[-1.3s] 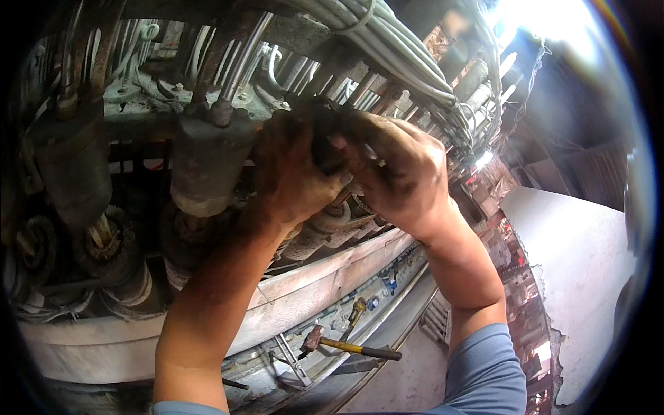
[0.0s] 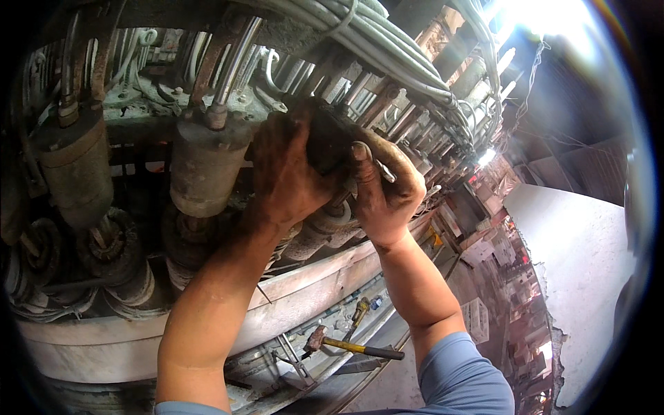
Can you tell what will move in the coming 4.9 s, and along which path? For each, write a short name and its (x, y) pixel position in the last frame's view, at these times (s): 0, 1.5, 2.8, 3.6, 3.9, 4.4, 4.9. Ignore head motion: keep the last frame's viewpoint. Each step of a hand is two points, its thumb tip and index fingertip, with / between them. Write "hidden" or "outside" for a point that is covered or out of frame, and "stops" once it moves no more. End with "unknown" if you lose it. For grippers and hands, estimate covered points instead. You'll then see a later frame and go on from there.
silver metal wrench: (371, 160) (383, 157) (386, 140) (348, 142) (384, 152) (394, 161) (388, 158)
left hand: (349, 164)/(310, 101) (348, 166)/(321, 99) (351, 163)/(322, 98) (342, 151)/(329, 108) (348, 159)/(319, 100) (352, 165)/(324, 97) (349, 162)/(323, 103)
right hand: (349, 149)/(358, 134) (381, 150)/(373, 133) (400, 141)/(383, 125) (303, 134)/(312, 123) (363, 133)/(363, 118) (392, 152)/(379, 137) (369, 149)/(370, 134)

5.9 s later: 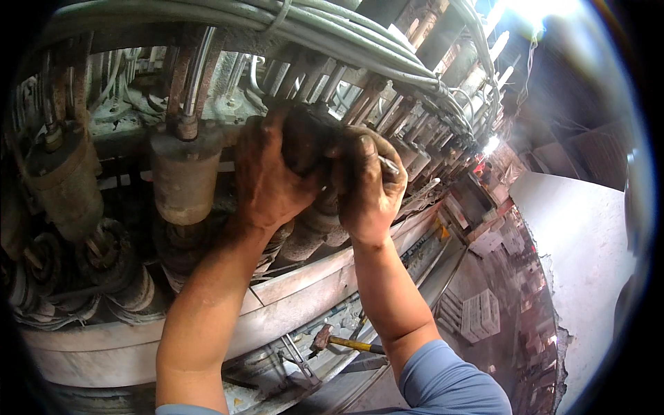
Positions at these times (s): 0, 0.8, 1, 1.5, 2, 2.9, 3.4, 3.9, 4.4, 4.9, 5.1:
silver metal wrench: (371, 155) (342, 160) (309, 114) (378, 154) (364, 154) (368, 144) (365, 154) (344, 154) (296, 120) (369, 151) (362, 152)
right hand: (363, 141)/(346, 127) (308, 154)/(317, 128) (246, 112)/(263, 99) (376, 142)/(357, 130) (348, 144)/(338, 128) (375, 138)/(354, 123) (349, 146)/(342, 130) (311, 148)/(316, 127) (250, 126)/(261, 102) (365, 134)/(340, 129) (353, 138)/(333, 128)

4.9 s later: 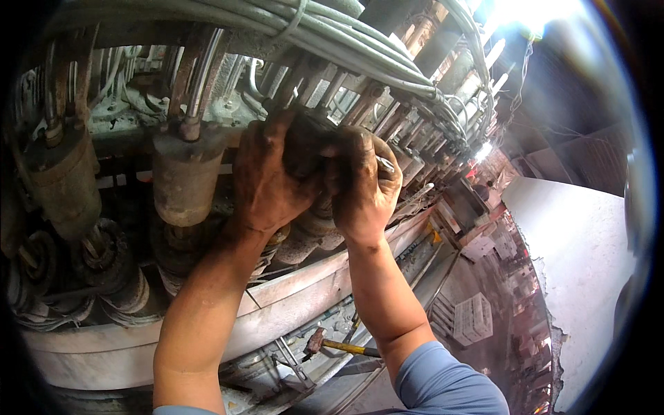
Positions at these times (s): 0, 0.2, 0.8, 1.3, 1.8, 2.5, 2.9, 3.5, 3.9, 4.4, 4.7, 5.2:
silver metal wrench: (367, 155) (360, 156) (348, 167) (329, 131) (356, 161) (289, 122) (345, 159) (274, 106) (358, 161) (277, 132) (302, 123) (357, 166)
left hand: (326, 165)/(292, 105) (323, 163)/(287, 105) (323, 165)/(283, 107) (324, 165)/(295, 114) (318, 168)/(283, 108) (319, 167)/(295, 127) (316, 166)/(275, 106) (316, 159)/(290, 110) (321, 169)/(285, 111) (314, 161)/(292, 125) (313, 163)/(284, 108) (320, 168)/(279, 105)
right hand: (363, 139)/(339, 133) (352, 142)/(332, 132) (315, 154)/(319, 134) (289, 130)/(301, 106) (329, 154)/(329, 136) (264, 124)/(272, 108) (318, 153)/(320, 136) (240, 117)/(241, 96) (328, 151)/(330, 132) (261, 137)/(257, 114) (281, 126)/(283, 97) (328, 158)/(323, 141)

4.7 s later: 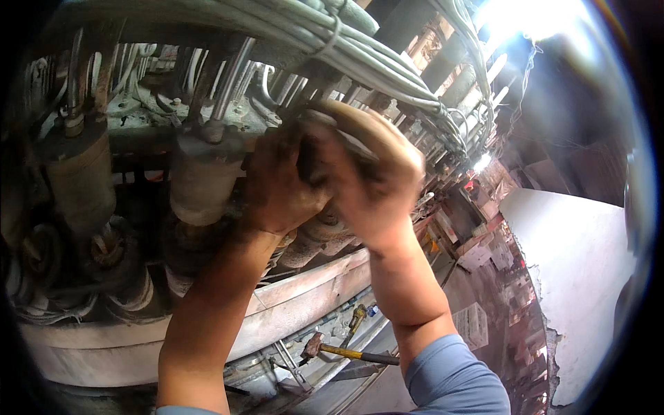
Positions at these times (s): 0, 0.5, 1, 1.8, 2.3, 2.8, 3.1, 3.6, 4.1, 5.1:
silver metal wrench: (342, 138) (379, 177) (323, 125) (372, 177) (372, 169) (373, 167) (334, 163) (368, 177) (394, 188) (376, 170)
left hand: (337, 173)/(316, 122) (343, 178)/(314, 119) (343, 172)/(320, 124) (345, 180)/(310, 120) (339, 177)/(306, 120) (340, 178)/(306, 129) (322, 177)/(288, 131) (341, 173)/(304, 127) (347, 183)/(305, 131) (355, 181)/(307, 128)
right hand: (325, 138)/(328, 114) (355, 169)/(350, 154) (289, 135)/(300, 133) (343, 171)/(345, 152) (346, 162)/(347, 146) (342, 162)/(346, 148) (310, 157)/(318, 139) (303, 171)/(304, 157) (372, 180)/(375, 157) (358, 176)/(354, 143)

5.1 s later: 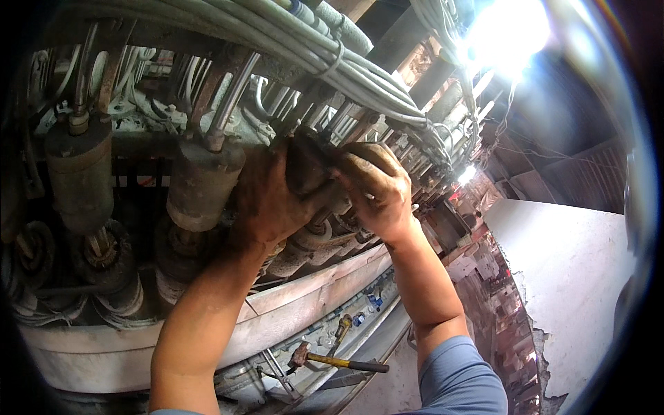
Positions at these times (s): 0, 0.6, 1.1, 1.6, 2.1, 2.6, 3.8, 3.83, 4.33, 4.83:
silver metal wrench: (356, 179) (354, 181) (352, 183) (351, 175) (353, 176) (325, 169) (346, 180) (345, 181) (283, 162) (346, 181)
left hand: (336, 190)/(290, 139) (330, 177)/(310, 142) (329, 188)/(290, 143) (330, 189)/(288, 141) (335, 186)/(293, 135) (329, 185)/(299, 138) (323, 193)/(284, 142) (321, 193)/(283, 143) (318, 178)/(293, 147) (322, 191)/(277, 143)
right hand: (339, 185)/(335, 155) (271, 159)/(268, 139) (333, 179)/(332, 154) (328, 176)/(330, 157) (328, 174)/(332, 153) (329, 174)/(321, 147) (322, 171)/(327, 156) (321, 172)/(324, 156) (282, 174)/(278, 145) (320, 177)/(321, 155)

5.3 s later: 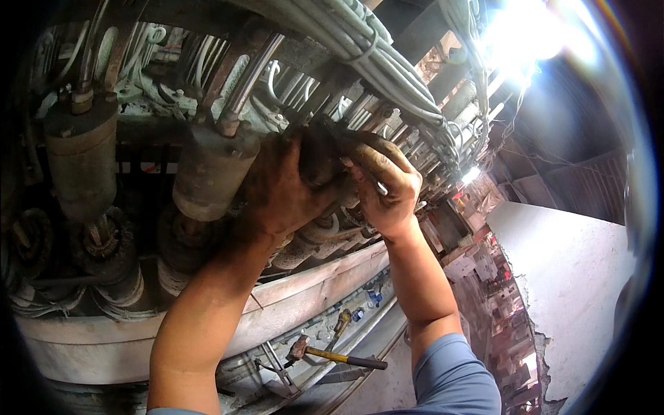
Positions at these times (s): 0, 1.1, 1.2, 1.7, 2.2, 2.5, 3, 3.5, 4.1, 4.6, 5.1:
silver metal wrench: (365, 173) hidden hidden (381, 171) (407, 173) (423, 174) (398, 172) (380, 173) (385, 174) (388, 175) (381, 170)
left hand: (343, 184)/(305, 131) (347, 184)/(326, 144) (345, 181)/(322, 142) (349, 185)/(307, 134) (336, 179)/(324, 148) (360, 170)/(343, 113) (345, 180)/(322, 121) (348, 182)/(321, 118) (339, 177)/(325, 134) (347, 180)/(321, 118) (347, 182)/(316, 119)
right hand: (345, 167)/(346, 148) (303, 140)/(304, 119) (303, 147)/(300, 137) (350, 161)/(356, 146) (302, 136)/(300, 110) (398, 165)/(401, 139) (382, 180)/(385, 162) (364, 170)/(363, 152) (280, 153)/(286, 148) (370, 178)/(374, 148) (361, 171)/(359, 150)

